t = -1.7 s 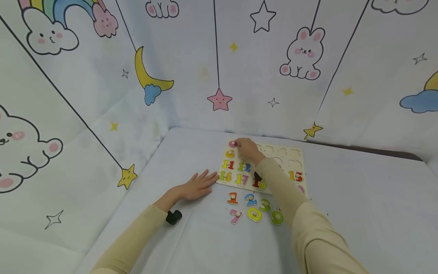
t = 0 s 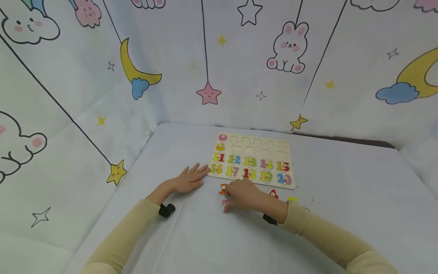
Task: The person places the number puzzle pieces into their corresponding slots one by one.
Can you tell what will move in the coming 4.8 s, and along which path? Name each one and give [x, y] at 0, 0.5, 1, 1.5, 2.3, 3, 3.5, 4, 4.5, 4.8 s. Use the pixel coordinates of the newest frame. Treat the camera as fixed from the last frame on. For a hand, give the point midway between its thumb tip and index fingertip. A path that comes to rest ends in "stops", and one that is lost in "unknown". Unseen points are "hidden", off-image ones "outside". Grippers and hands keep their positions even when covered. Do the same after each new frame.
pink number 7 puzzle piece: [225, 204] [225, 204] [225, 204] [225, 204] [221, 201] [237, 149] stops
right hand: [228, 205] [226, 209] [228, 193] [225, 198] [222, 205] [241, 146] [242, 144] [240, 145] [239, 149] [239, 151]

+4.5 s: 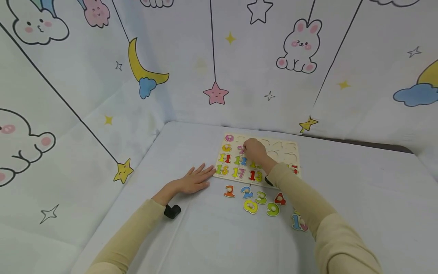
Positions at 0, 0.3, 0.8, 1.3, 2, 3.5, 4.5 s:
yellow number 8 puzzle piece: [250, 206] [250, 206] [250, 206] [250, 206] [252, 204] [260, 149] [258, 150]
right hand: [245, 150] [246, 152] [243, 154] [250, 209] [254, 207] [264, 146] [262, 148]

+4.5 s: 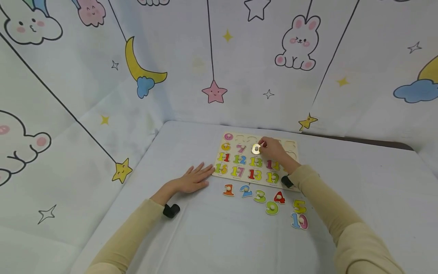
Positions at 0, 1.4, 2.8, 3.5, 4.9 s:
green number 9 puzzle piece: [272, 208] [272, 208] [279, 169] [274, 149] [271, 151]
right hand: [261, 147] [272, 197] [278, 172] [275, 149] [274, 152]

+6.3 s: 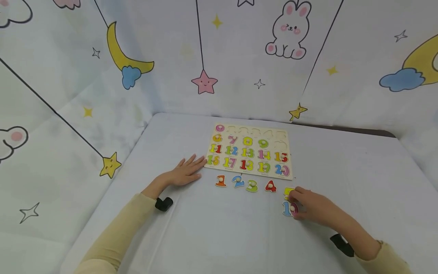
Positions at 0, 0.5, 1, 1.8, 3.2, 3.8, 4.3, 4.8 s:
blue and pink number 10 puzzle piece: [290, 209] [290, 210] [290, 149] [281, 145] stops
yellow number 5 puzzle piece: [289, 193] [289, 193] [289, 193] [289, 193] [289, 193] [289, 193] [288, 194] [291, 163]
right hand: [293, 212] [294, 210] [296, 148] [286, 142] [293, 183] [290, 196] [293, 195] [297, 161]

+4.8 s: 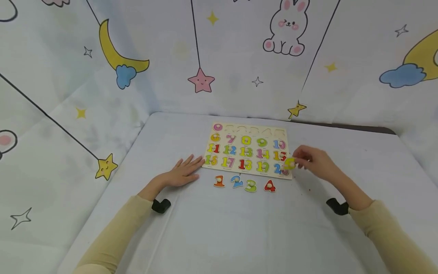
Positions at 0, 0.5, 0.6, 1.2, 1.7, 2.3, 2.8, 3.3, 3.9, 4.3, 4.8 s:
yellow number 5 puzzle piece: [289, 163] [284, 134] [284, 133] [280, 133] stops
red number 4 puzzle piece: [270, 186] [270, 186] [270, 186] [270, 186] [270, 186] [270, 186] [270, 186] [270, 186] [270, 165] [269, 132] [268, 132]
right hand: [296, 161] [292, 130] [291, 128] [287, 129] [284, 132] [280, 142] [271, 187] [272, 188] [278, 162] [276, 128] [274, 127]

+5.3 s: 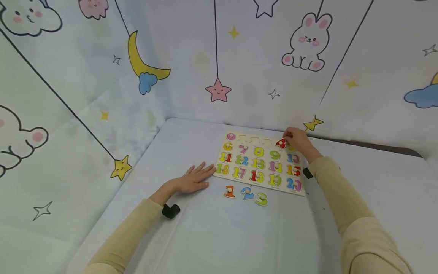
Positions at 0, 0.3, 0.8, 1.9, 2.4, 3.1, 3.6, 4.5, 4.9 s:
green number 3 puzzle piece: [261, 199] [261, 199] [261, 199] [261, 199] [261, 197] [272, 157] [269, 139] stops
right hand: [287, 138] [285, 139] [282, 146] [263, 196] [261, 201] [271, 159] [271, 138] stops

